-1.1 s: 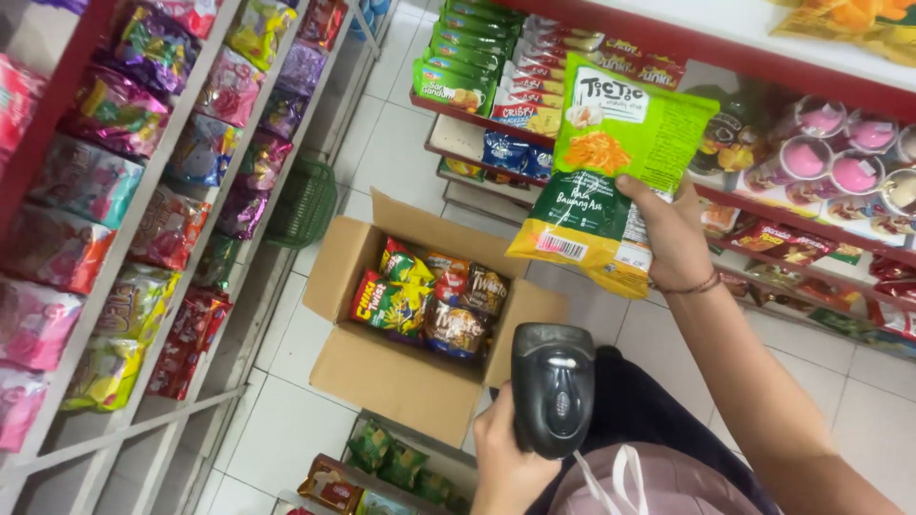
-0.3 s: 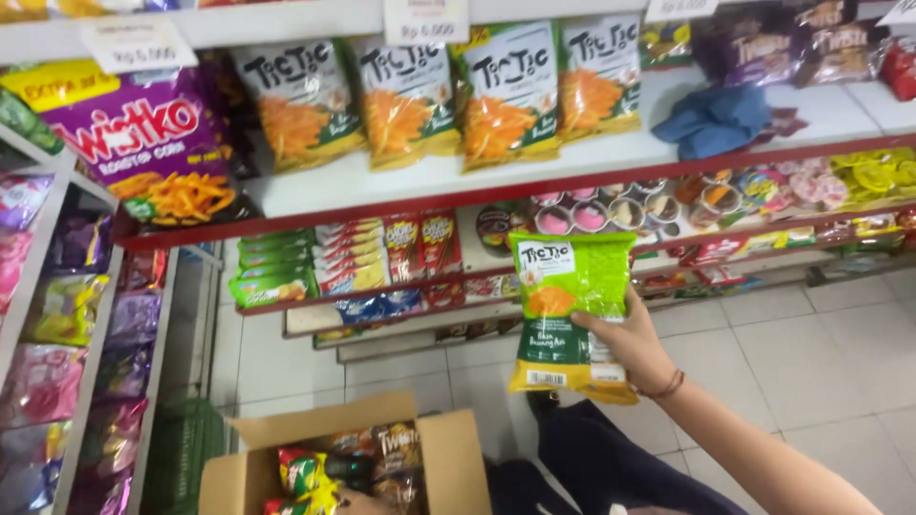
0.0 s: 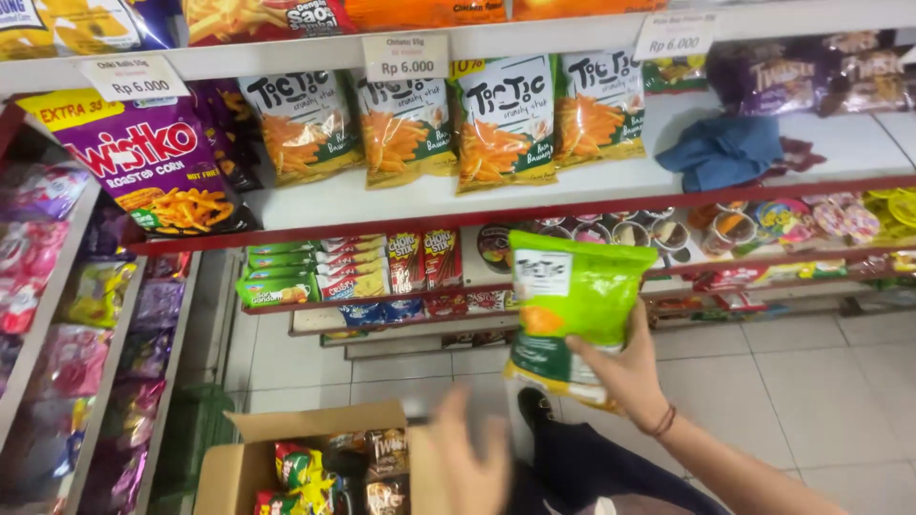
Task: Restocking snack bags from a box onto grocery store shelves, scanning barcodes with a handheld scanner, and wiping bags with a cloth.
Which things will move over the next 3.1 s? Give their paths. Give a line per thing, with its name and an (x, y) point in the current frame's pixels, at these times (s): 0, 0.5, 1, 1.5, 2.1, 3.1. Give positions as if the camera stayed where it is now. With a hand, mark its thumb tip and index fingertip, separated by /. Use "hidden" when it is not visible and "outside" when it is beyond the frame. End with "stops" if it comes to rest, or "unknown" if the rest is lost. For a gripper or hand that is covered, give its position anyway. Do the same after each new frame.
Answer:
green Tic Tic snack bag: (575, 318) (578, 284) (636, 142) (600, 142) (583, 133) hidden
white and green Tic Tic snack bag: (505, 122) (505, 122) (514, 126) (490, 143) (489, 133) hidden
left hand: (489, 420)/(453, 390) (592, 327)/(502, 282) (539, 142)/(505, 92) (521, 175)/(481, 113) (509, 188)/(479, 119) (363, 492)/(329, 498)
right hand: (574, 343)/(606, 294) (636, 317)/(657, 216) (648, 147)/(656, 88) (600, 142)/(654, 85) (566, 170)/(581, 100) (381, 427)/(356, 399)

